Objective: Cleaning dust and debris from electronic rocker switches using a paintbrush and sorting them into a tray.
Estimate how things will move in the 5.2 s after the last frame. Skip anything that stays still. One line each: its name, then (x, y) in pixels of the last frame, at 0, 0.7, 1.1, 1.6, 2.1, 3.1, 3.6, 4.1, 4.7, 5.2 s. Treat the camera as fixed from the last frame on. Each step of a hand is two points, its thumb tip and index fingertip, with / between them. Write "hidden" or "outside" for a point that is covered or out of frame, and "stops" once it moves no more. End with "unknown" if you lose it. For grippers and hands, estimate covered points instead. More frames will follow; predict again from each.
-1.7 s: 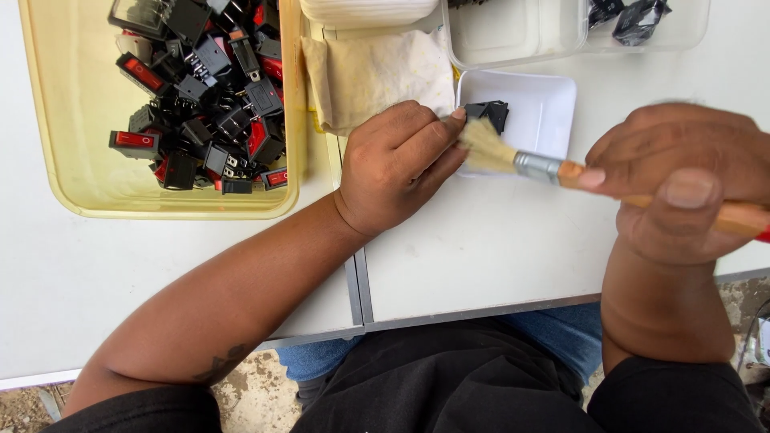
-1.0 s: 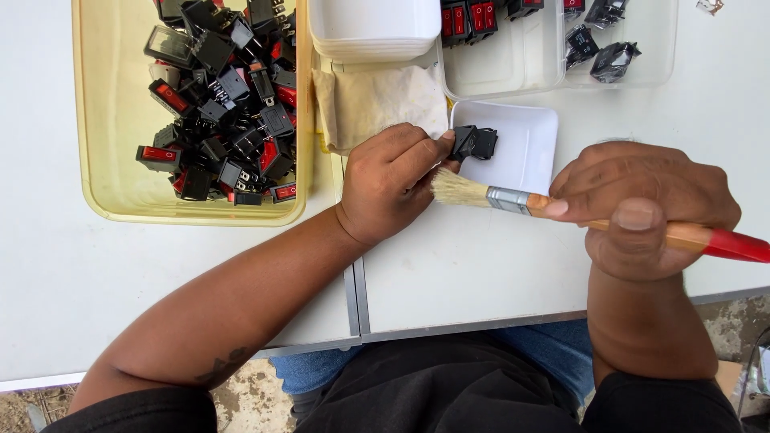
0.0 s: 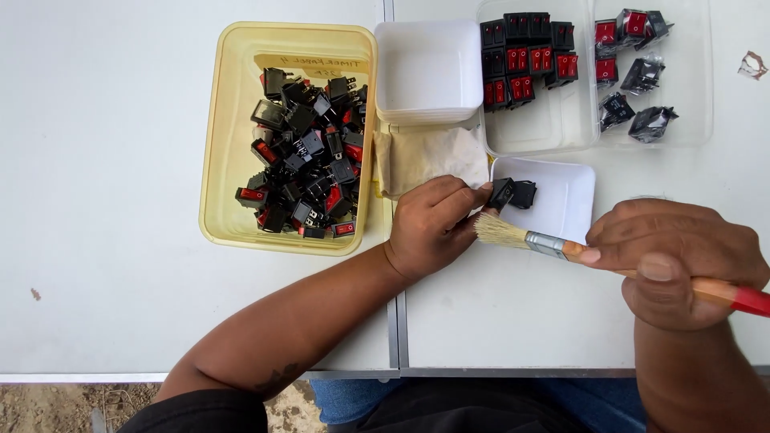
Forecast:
wooden paintbrush with red tip: (623, 263) (628, 250) (646, 239) (675, 194) (646, 209) (597, 241) (602, 225) (591, 270) (661, 203) (611, 238)
black rocker switch: (500, 192) (501, 194) (507, 192) (522, 204) (474, 173) (479, 181) (487, 187) (493, 194) (489, 195) (477, 176)
left hand: (492, 203)/(486, 192) (497, 204)/(484, 200) (498, 199)/(490, 197) (514, 215)/(509, 198) (479, 186)/(463, 177) (475, 192)/(466, 179) (476, 191)/(476, 187) (473, 194)/(482, 182) (491, 212)/(468, 201) (474, 188)/(456, 193)
right hand: (652, 252)/(602, 254) (661, 239)/(606, 230) (702, 206)/(628, 227) (731, 160)/(670, 175) (682, 189)/(630, 191) (632, 280)/(604, 240) (627, 257)/(592, 220) (612, 285)/(581, 262) (695, 223)/(660, 190) (630, 248)/(593, 227)

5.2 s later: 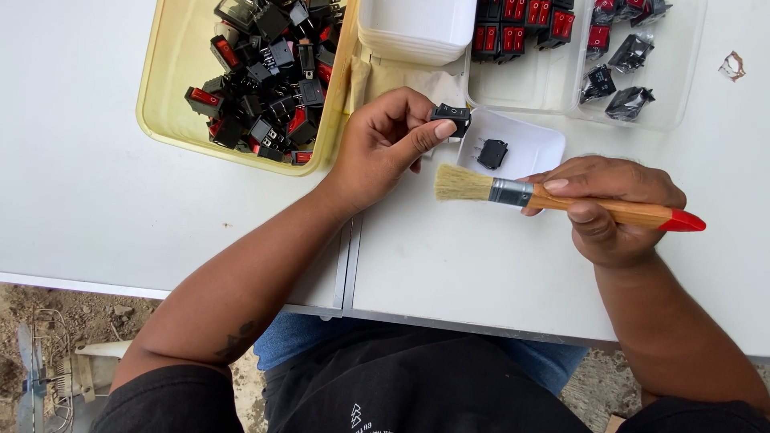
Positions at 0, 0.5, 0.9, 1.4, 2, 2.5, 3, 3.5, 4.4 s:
wooden paintbrush with red tip: (568, 201) (595, 168) (593, 158) (591, 156) (607, 198) (601, 187) (601, 181) (609, 174) (605, 191)
black rocker switch: (451, 118) (450, 122) (448, 127) (450, 132) (452, 135) (453, 133) (452, 134) (451, 140) (478, 173)
left hand: (446, 129)/(427, 134) (448, 132)/(420, 143) (449, 133)/(422, 148) (450, 138)/(428, 153) (453, 141)/(432, 155) (454, 142)/(429, 158) (458, 143)/(419, 162) (455, 148)/(452, 148) (473, 182)/(446, 184)
right hand: (583, 210)/(554, 189) (593, 150)/(589, 156) (590, 139)/(590, 158) (587, 137)/(586, 158) (639, 197)/(604, 192) (610, 186)/(593, 180) (608, 183)/(588, 172) (613, 169)/(597, 163) (548, 183)/(567, 170)

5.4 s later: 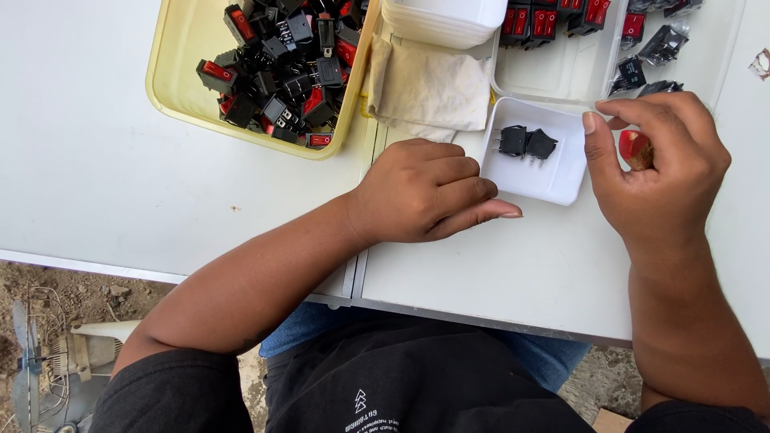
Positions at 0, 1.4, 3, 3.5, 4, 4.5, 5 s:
wooden paintbrush with red tip: (636, 149) (595, 179) (603, 186) (594, 194) (584, 205) (581, 209) (579, 212)
left hand: (514, 214)/(484, 192) (249, 115)/(294, 104) unknown
right hand: (593, 109)/(605, 103) (574, 132)/(577, 132) (578, 136)/(583, 141) (571, 145)/(575, 152) (564, 152)/(561, 159) (561, 156)/(559, 161) (552, 163)/(551, 166)

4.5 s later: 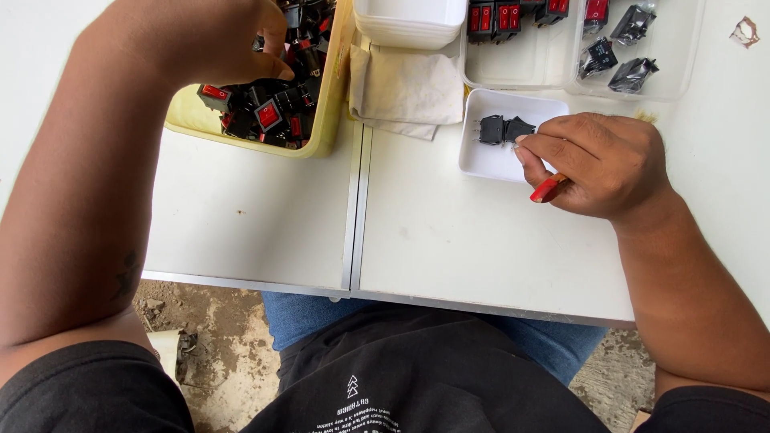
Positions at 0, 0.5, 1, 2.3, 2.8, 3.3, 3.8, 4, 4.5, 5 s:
left hand: (285, 76)/(266, 69) (246, 78)/(282, 32) (264, 42)/(280, 20) (221, 65)/(232, 78) (234, 75)/(264, 58) (196, 124)/(239, 81) (242, 110)/(264, 101) (257, 131)/(287, 118) (263, 126)/(270, 124) (281, 141)/(291, 134)
right hand: (529, 138)/(529, 143) (522, 145)/(521, 149) (517, 149)/(516, 149) stops

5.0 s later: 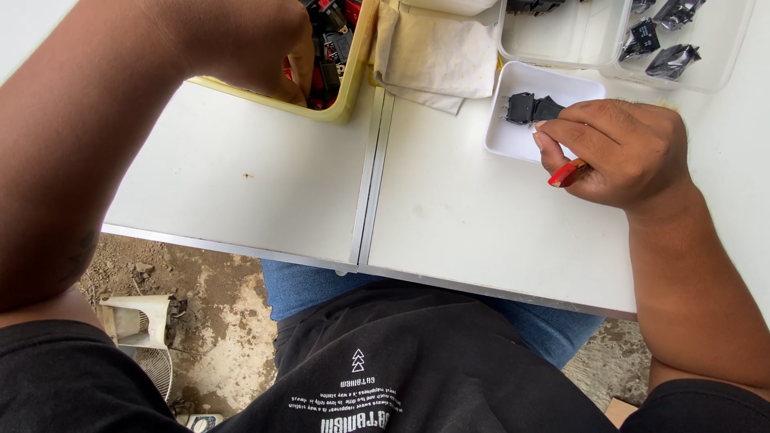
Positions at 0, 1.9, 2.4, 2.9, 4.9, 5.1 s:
right hand: (548, 123)/(546, 129) (556, 120)/(564, 125) (562, 120)/(567, 123) (558, 119)/(566, 127) (549, 123)/(561, 132) (553, 123)/(561, 133)

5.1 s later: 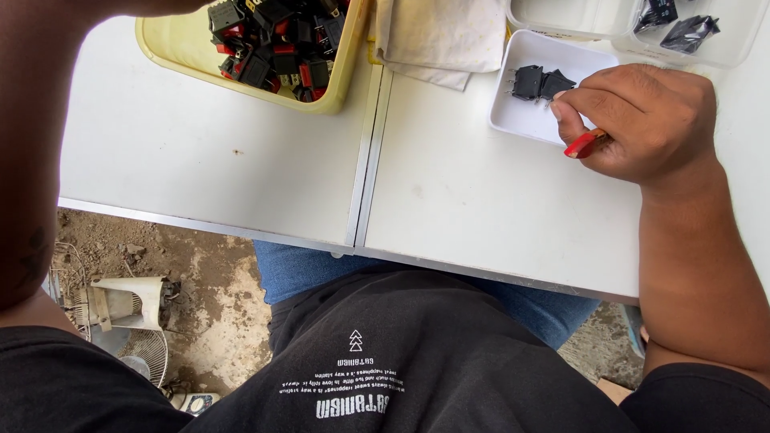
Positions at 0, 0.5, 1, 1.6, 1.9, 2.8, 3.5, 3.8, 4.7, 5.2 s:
wooden paintbrush with red tip: (590, 142) (589, 143) (698, 139) outside (672, 61) (655, 65) (597, 94) (592, 110) (611, 116) (605, 118)
red and black rocker switch: hidden hidden outside (532, 17) (513, 20) (506, 21) (498, 4) (504, 10) (502, 2) (501, 22)
right hand: (562, 95)/(569, 105) (565, 91)/(571, 106) outside/(723, 43) (716, 3)/outside (643, 45)/(652, 27) (625, 73)/(641, 32) (564, 101)/(589, 68) (556, 113)/(580, 80) (575, 124)/(593, 97) (571, 130)/(591, 94)

